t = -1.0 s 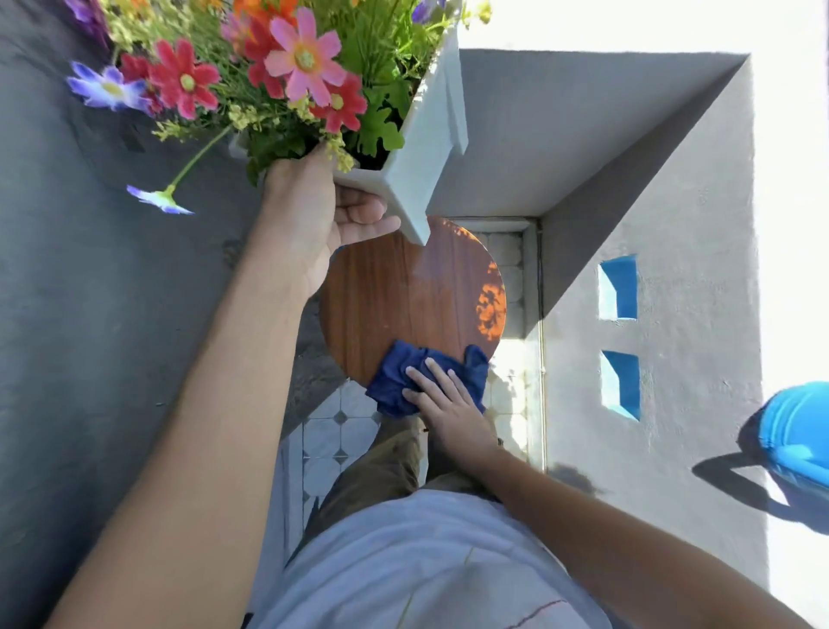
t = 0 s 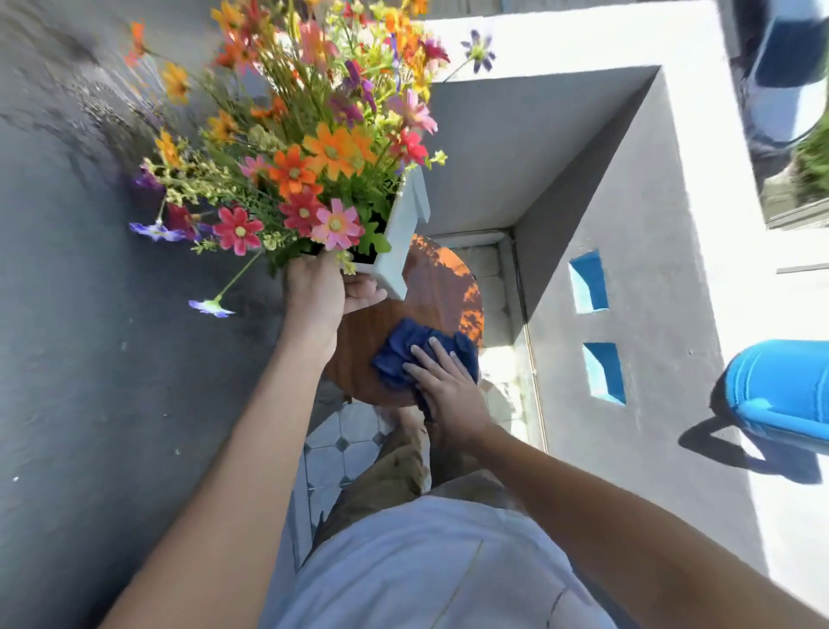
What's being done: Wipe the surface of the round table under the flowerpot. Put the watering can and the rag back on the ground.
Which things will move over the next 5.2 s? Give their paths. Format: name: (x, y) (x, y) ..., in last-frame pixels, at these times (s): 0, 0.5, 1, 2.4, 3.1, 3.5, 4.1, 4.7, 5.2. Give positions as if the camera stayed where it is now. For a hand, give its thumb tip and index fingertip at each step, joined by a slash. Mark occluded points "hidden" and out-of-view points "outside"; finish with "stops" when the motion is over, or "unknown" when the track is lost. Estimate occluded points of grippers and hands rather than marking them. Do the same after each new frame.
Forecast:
white flowerpot with colorful flowers: (324, 182) (378, 293) (398, 323) (401, 325) (401, 325) (401, 325) (401, 325) hidden hidden
dark blue rag: (424, 353) (491, 357) (556, 401) outside outside (828, 437) (555, 349) (522, 324) (498, 312)
blue plastic watering can: (784, 392) (784, 392) (784, 392) (817, 368) (774, 395) (596, 308) (501, 308) (477, 299) (481, 302)
left hand: (334, 257)/(363, 260) (410, 372)/(417, 385) (433, 395)/(436, 396) outside outside (694, 317)/(674, 340) (519, 311)/(510, 324) (486, 302)/(474, 304) (467, 300)/(483, 310)
right hand: (422, 388)/(407, 364) (502, 353)/(496, 337) (571, 395)/(569, 372) outside outside outside/(826, 399) (555, 346)/(558, 341) (518, 329)/(526, 319) (503, 313)/(501, 307)

